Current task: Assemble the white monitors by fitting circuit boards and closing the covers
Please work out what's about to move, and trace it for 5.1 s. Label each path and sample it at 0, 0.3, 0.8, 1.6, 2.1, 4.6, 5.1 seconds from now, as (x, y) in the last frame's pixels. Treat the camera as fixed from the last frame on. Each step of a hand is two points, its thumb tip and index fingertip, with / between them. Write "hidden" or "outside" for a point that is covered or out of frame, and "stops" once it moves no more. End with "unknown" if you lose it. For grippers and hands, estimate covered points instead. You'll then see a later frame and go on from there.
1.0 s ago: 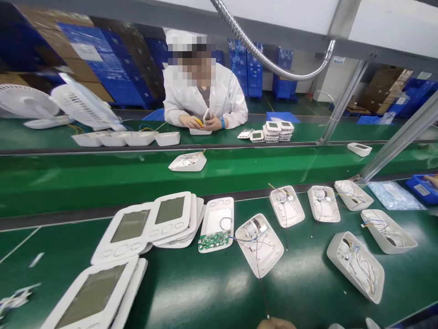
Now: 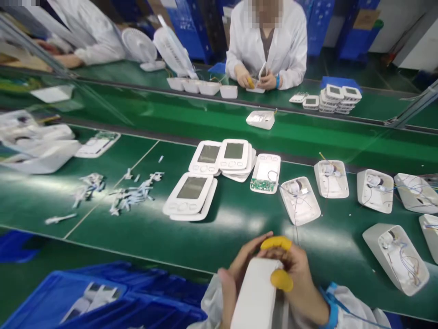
white monitor with display cover: (257, 294) (261, 260) (259, 277) (265, 254) (263, 239) (284, 126) (284, 126)
white base housing with pump and wires: (261, 119) (261, 119) (261, 119) (261, 119) (261, 119) (326, 128) (318, 136)
left hand: (222, 267)/(264, 243) (246, 267)/(248, 236) (285, 302)/(259, 245) (288, 276)/(262, 236) (243, 216)/(246, 214) unknown
right hand: (263, 272)/(262, 254) (267, 265)/(278, 232) (277, 285)/(274, 244) (278, 258)/(277, 227) (280, 250)/(277, 233) (326, 122)/(329, 123) unknown

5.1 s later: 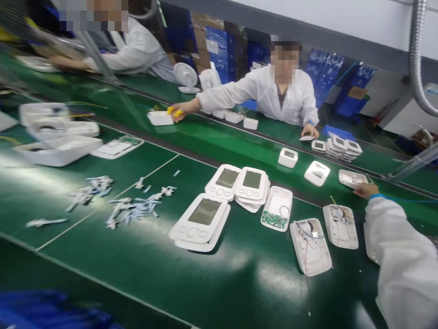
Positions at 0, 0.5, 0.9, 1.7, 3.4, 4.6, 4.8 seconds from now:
white base housing with pump and wires: (335, 182) (329, 190) (283, 258) (281, 299) stops
white front cover with green circuit board: (277, 208) (277, 208) (277, 208) (275, 209) outside (249, 274) (243, 296)

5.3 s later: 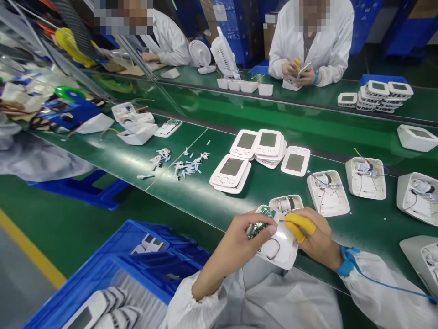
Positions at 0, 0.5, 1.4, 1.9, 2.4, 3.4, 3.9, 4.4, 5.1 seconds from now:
white front cover with green circuit board: (275, 238) (279, 231) (275, 234) (276, 233) (277, 229) (280, 221) (281, 220) (283, 209) (265, 214)
left hand: (276, 227)/(279, 229) (275, 219)/(281, 215) (270, 223)/(269, 210) (273, 223)/(274, 211) (273, 222)/(274, 209) (277, 215)/(278, 202) (278, 215)/(279, 200) (275, 198)/(273, 187) (272, 193)/(275, 180)
right hand: (289, 225)/(285, 222) (294, 222)/(285, 222) (284, 225)/(279, 225) (285, 226)/(280, 225) (286, 222)/(282, 223) (290, 218)/(284, 216) (294, 216)/(285, 213) (279, 253)/(269, 252) (276, 232)/(269, 227)

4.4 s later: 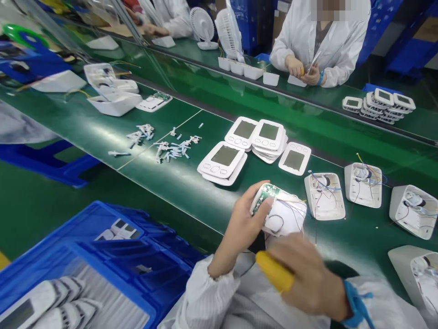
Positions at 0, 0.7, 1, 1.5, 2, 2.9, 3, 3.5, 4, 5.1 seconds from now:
white front cover with green circuit board: (279, 209) (260, 213) (259, 240) (266, 241) (270, 248) (286, 247) (286, 246) (284, 246) (290, 247) (273, 237)
left hand: (272, 197)/(270, 185) (271, 190)/(275, 177) (272, 219)/(268, 228) (272, 231)/(275, 241) (281, 235)/(274, 241) (297, 254)/(308, 250) (297, 254)/(309, 250) (291, 256)/(298, 244) (287, 249)/(289, 241) (274, 229)/(273, 228)
right hand: (272, 260)/(260, 257) (269, 234)/(261, 228) (275, 227)/(270, 223) (277, 242)/(266, 236) (292, 225)/(280, 213) (306, 232)/(295, 221) (307, 235)/(296, 222) (315, 233)/(299, 226) (366, 254)/(344, 238) (312, 233)/(306, 224)

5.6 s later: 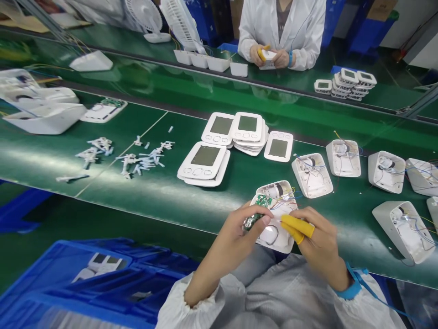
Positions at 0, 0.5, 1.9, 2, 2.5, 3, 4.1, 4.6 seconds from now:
white front cover with green circuit board: (270, 226) (269, 227) (273, 226) (273, 226) (273, 225) (273, 225) (270, 211) (280, 201)
left hand: (271, 215)/(275, 220) (271, 220)/(274, 226) (259, 214)/(259, 193) (260, 214)/(260, 194) (260, 215)/(261, 197) (261, 216)/(262, 198) (265, 221)/(276, 207) (299, 239)/(309, 223)
right hand: (289, 220)/(284, 222) (282, 225)/(277, 226) (285, 223)/(277, 221) (285, 223)/(277, 222) (286, 222)/(278, 222) (284, 223)/(277, 222) (310, 241)/(316, 205) (300, 249)/(269, 179)

